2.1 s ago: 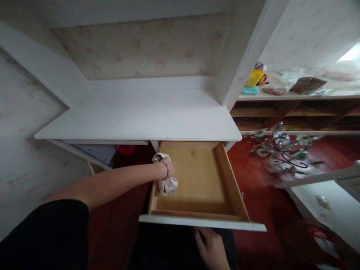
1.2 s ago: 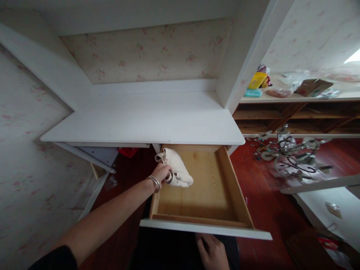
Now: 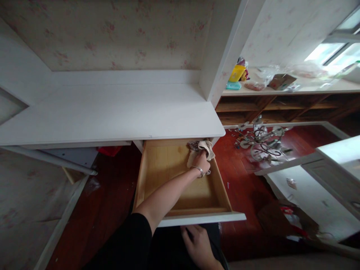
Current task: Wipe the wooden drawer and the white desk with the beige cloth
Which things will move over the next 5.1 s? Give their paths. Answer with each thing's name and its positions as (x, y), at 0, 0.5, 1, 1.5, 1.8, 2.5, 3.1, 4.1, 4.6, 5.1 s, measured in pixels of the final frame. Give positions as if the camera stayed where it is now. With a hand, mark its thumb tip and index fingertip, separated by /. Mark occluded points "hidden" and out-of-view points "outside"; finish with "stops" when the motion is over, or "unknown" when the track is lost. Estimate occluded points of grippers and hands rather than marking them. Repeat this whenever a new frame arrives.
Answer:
beige cloth: (201, 154) (200, 194) (150, 193) (153, 160) (167, 158) (165, 153) (198, 157) (152, 194) (152, 158) (143, 174)
left hand: (206, 162)/(208, 153) (198, 207)/(203, 203) (150, 202)/(151, 203) (155, 161)/(156, 162) (157, 163)/(163, 159) (171, 150)/(170, 144) (206, 164)/(209, 154) (147, 203)/(151, 208) (150, 163)/(151, 165) (134, 188)/(146, 182)

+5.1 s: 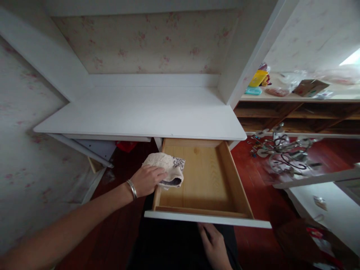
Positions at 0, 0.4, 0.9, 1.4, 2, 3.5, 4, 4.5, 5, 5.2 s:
beige cloth: (165, 169) (169, 151) (167, 157) (167, 198) (206, 205) (235, 159) (261, 215) (180, 204) (133, 192) (134, 196)
wooden drawer with white front: (201, 180) (201, 181) (201, 180) (201, 180) (200, 179) (201, 179) (198, 179) (198, 171) (198, 162) (197, 157)
left hand: (157, 180)/(168, 176) (164, 161)/(172, 153) (167, 167)/(170, 159) (162, 210)/(171, 206) (205, 216)/(208, 213) (232, 166)/(242, 165) (260, 227)/(266, 220) (180, 213)/(191, 205) (125, 198)/(124, 188) (130, 201)/(128, 195)

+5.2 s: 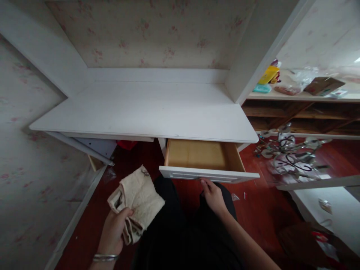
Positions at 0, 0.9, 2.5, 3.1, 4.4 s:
beige cloth: (137, 202) (166, 178) (206, 158) (184, 149) (185, 158)
wooden drawer with white front: (204, 160) (200, 148) stops
left hand: (133, 208)/(131, 200) (167, 179)/(160, 170) (207, 154)/(206, 152) (187, 144)/(181, 141) (188, 156)/(184, 153)
right hand: (203, 181)/(199, 180) (205, 150)/(203, 150) (244, 121)/(247, 123) stops

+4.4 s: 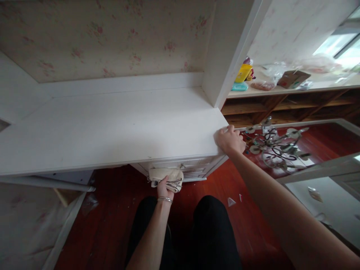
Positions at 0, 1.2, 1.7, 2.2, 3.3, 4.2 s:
beige cloth: (166, 178) (189, 176) (161, 174) (183, 171) (155, 176) (142, 122)
left hand: (169, 176)/(166, 172) (189, 173)/(189, 168) (163, 169)/(159, 163) (193, 167)/(188, 163) (155, 171)/(152, 166) (155, 139)/(154, 127)

